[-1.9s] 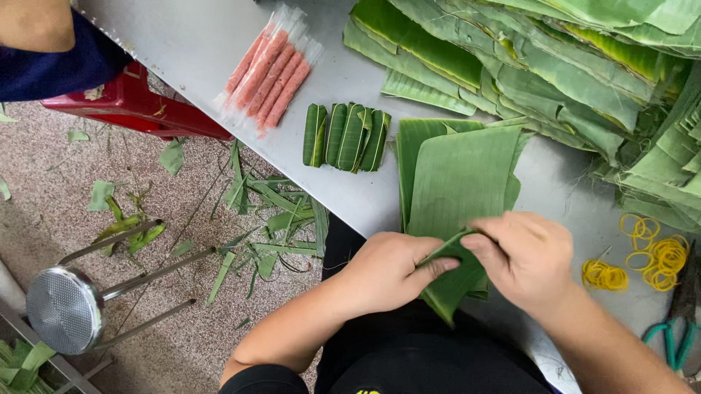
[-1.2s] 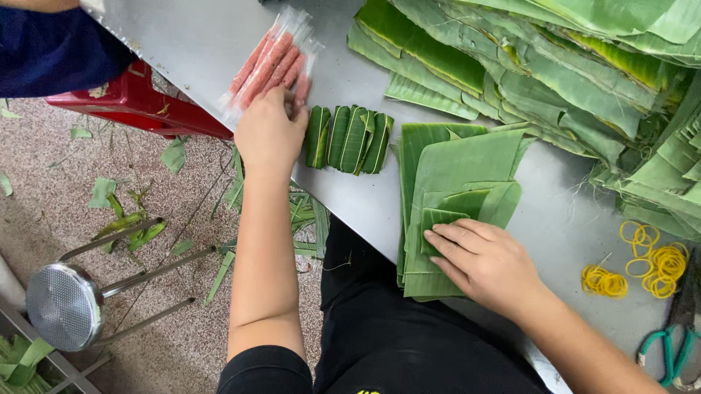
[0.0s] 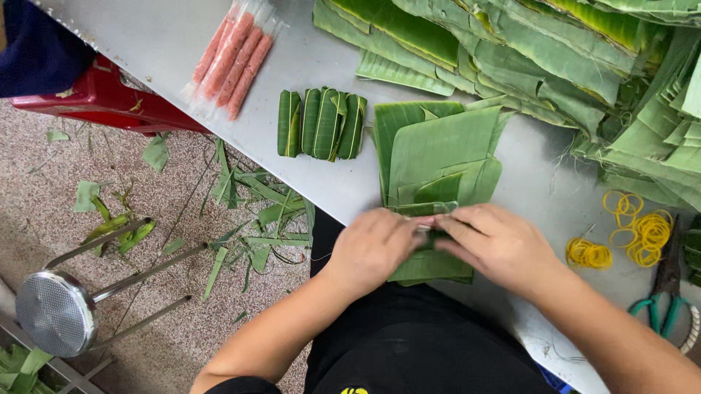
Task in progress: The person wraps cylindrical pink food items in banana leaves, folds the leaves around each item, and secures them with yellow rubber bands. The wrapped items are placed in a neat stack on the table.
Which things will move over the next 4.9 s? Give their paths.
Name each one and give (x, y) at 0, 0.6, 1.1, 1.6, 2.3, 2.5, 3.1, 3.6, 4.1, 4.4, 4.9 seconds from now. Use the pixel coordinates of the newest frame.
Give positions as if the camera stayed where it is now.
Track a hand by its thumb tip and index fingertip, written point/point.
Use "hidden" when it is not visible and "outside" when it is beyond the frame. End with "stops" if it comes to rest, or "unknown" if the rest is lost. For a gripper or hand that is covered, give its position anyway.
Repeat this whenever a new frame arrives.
banana leaf wrapper: (433, 208) (432, 205) (427, 193) (430, 199) (441, 197) (437, 180) (440, 205) (424, 211) (443, 242) (424, 239) (443, 251)
left hand: (416, 239)/(412, 223) (421, 227)/(423, 210) (421, 262)/(424, 247) (428, 206)/(429, 191) (432, 208)/(431, 191) (430, 186)/(428, 170) (448, 230)/(445, 188) (434, 237)/(430, 190) (418, 296)/(434, 183) (434, 267)/(431, 206) (430, 271)/(460, 258)
right hand: (442, 247)/(442, 223) (442, 225)/(441, 201) (447, 212)/(438, 188) (445, 221)/(443, 203) (451, 206)/(446, 179) (461, 193)/(445, 173) (472, 205)/(460, 163) (434, 265)/(421, 226) (439, 283)/(441, 232) (432, 285)/(427, 229) (427, 279)/(434, 251)

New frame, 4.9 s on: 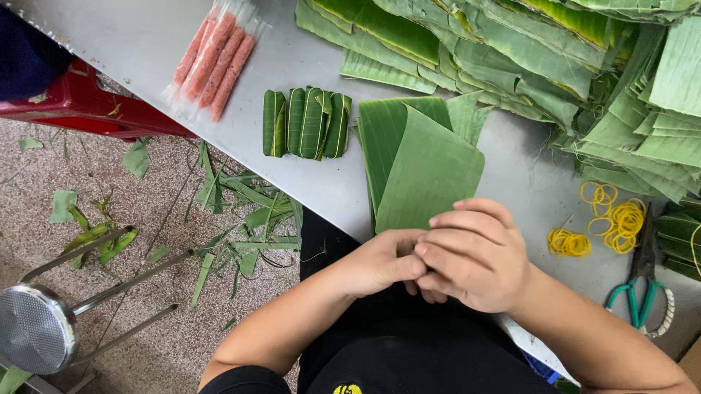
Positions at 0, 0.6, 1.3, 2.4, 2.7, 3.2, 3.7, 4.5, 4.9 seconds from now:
banana leaf wrapper: (429, 244) (453, 255) (459, 251) (421, 223) (422, 214) (405, 223) (424, 211) (293, 147) (283, 125)
yellow rubber band: hidden hidden (588, 187) (435, 219) (417, 216) (418, 210) (443, 234) hidden hidden
left hand: (416, 264)/(445, 251) (430, 270)/(458, 221) (444, 294)/(440, 204) (414, 265)/(413, 182) (416, 263)/(415, 171) (421, 246)/(366, 179) (443, 250)/(406, 168) (321, 185)/(267, 109) (285, 162)/(261, 105)
right hand: (413, 273)/(419, 245) (464, 236)/(455, 226) (590, 197)/(600, 204) (460, 270)/(445, 246) (434, 268)/(432, 264) (547, 230)/(464, 207) (440, 258)/(424, 219) (486, 49)/(485, 33) unknown

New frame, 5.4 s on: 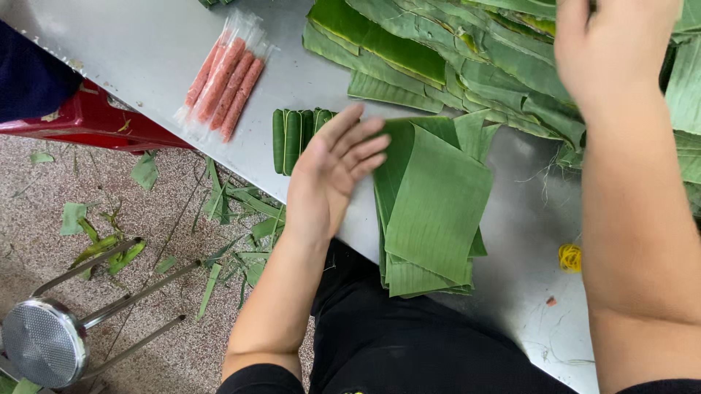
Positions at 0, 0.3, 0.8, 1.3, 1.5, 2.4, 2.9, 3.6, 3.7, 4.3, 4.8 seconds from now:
torn banana leaf wrapper: hidden (409, 72) (433, 68) (440, 36) (443, 33) (681, 38) (421, 118) (242, 159) (270, 130) (206, 145) (264, 253)
left hand: (320, 137)/(355, 109) (331, 55)/(374, 47) (387, 61)/(393, 39) (417, 100)/(433, 23) (425, 83)/(414, 9) unknown
right hand: (575, 20)/(570, 17) (536, 92)/(529, 74) (458, 138)/(482, 115) (448, 80)/(482, 19) (474, 57)/(474, 24) outside (437, 241)/(434, 202) (631, 174)/(580, 203) (682, 204)/(616, 255) (571, 171)/(554, 180) (439, 262)/(358, 222)

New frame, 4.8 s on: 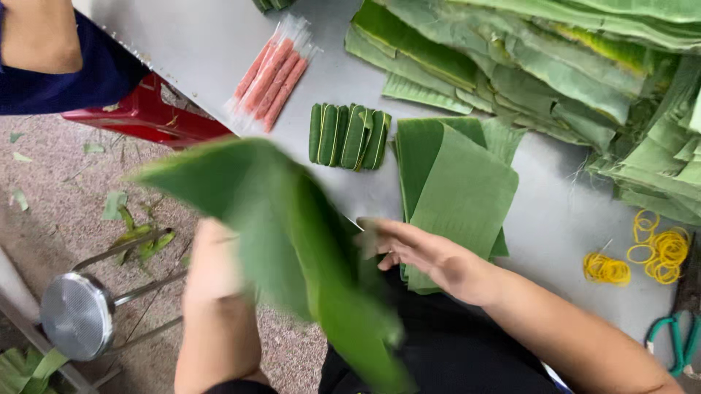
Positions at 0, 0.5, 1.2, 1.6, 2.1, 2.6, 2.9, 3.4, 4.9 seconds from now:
torn banana leaf wrapper: (290, 241) (433, 220) (429, 206) (451, 220) (440, 214) (450, 259) (452, 255) (465, 265) (433, 232)
left hand: (277, 217)/(287, 189) (390, 213)/(399, 193) (430, 227)/(440, 214) (436, 221)/(440, 209) (436, 206)/(447, 204) (431, 227)/(453, 227) (458, 252)/(471, 249) (459, 276)/(436, 281) (389, 227)/(381, 213)
right hand: (456, 264)/(379, 223) (437, 242)/(423, 227) (469, 219)/(488, 191) (458, 237)/(470, 209) (478, 288)/(506, 271) (464, 281)/(451, 259) (466, 286)/(474, 273) (474, 262)/(468, 248) (448, 246)/(441, 219)

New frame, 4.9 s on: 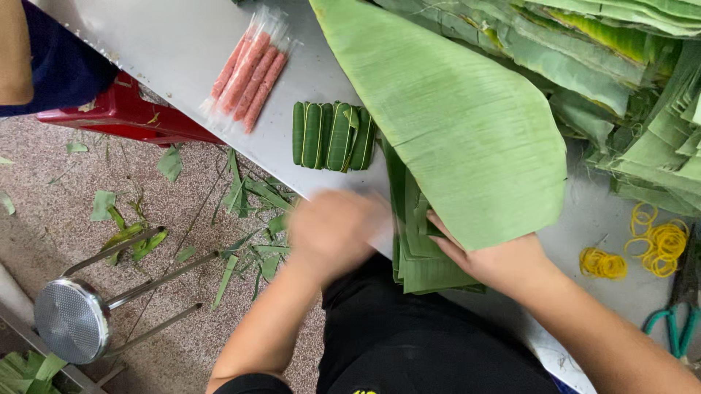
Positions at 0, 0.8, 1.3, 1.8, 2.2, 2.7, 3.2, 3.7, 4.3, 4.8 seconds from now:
torn banana leaf wrapper: (422, 224) (420, 220) (446, 196) (446, 196) (446, 196) (446, 196) (449, 198) (447, 188) (432, 210) (447, 220)
pink sausage in plastic: (244, 71) (335, 152) (463, 231) (461, 243) (447, 211) (453, 210) hidden hidden hidden hidden
large curled banana leaf: (460, 131) (460, 131) (497, 48) hidden hidden hidden (517, 110) stops
left hand: (377, 221)/(368, 206) (348, 176)/(347, 144) (463, 254)/(456, 246) (448, 242)/(458, 232) (413, 207)/(426, 207) (425, 214)/(419, 207) (445, 202)/(442, 188) (440, 192)/(438, 176) (432, 262)/(440, 243) (435, 224)/(440, 211)
right hand: (439, 237)/(431, 210) (441, 244)/(436, 215) (480, 73)/(495, 33) (550, 27)/(542, 29) (484, 225)/(472, 233) (468, 215)/(482, 215) (456, 215)/(456, 193) (455, 200)/(453, 181) (450, 227)/(445, 204) (452, 230)/(451, 206)

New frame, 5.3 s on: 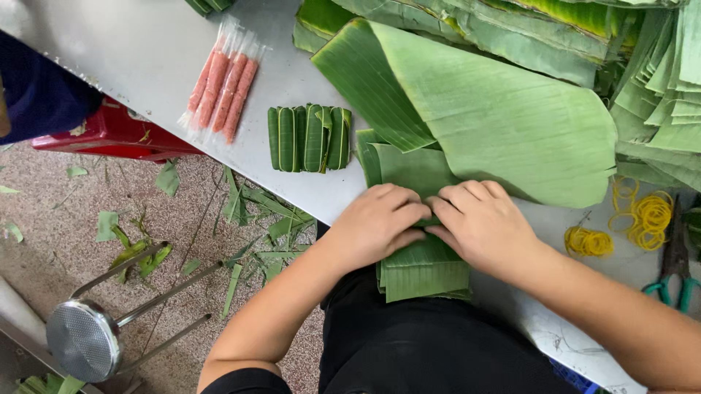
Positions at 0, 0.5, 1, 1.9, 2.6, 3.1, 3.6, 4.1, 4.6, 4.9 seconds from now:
torn banana leaf wrapper: (429, 217) (424, 190) (418, 155) (421, 220) (428, 257) (425, 240) (442, 275) (449, 251) (462, 266) (445, 258)
yellow rubber band: hidden hidden hidden hidden hidden hidden hidden (614, 192) (489, 226) (461, 227)
left hand: (419, 227)/(422, 206) (415, 198)/(422, 170) (415, 172)/(413, 133) (428, 241)/(424, 188) (425, 268)/(439, 221) (422, 287)/(422, 209) (434, 293)/(447, 231) (439, 283)/(438, 206) (455, 323)/(464, 211) (440, 290)/(437, 208)
right hand: (430, 229)/(431, 201) (434, 207)/(429, 184) (440, 169)/(427, 141) (433, 270)/(425, 218) (426, 276)/(418, 247) (434, 268)/(442, 215) (460, 243)/(447, 232) (612, 203)/(623, 201) (509, 245)/(511, 233) (480, 256)/(465, 246)

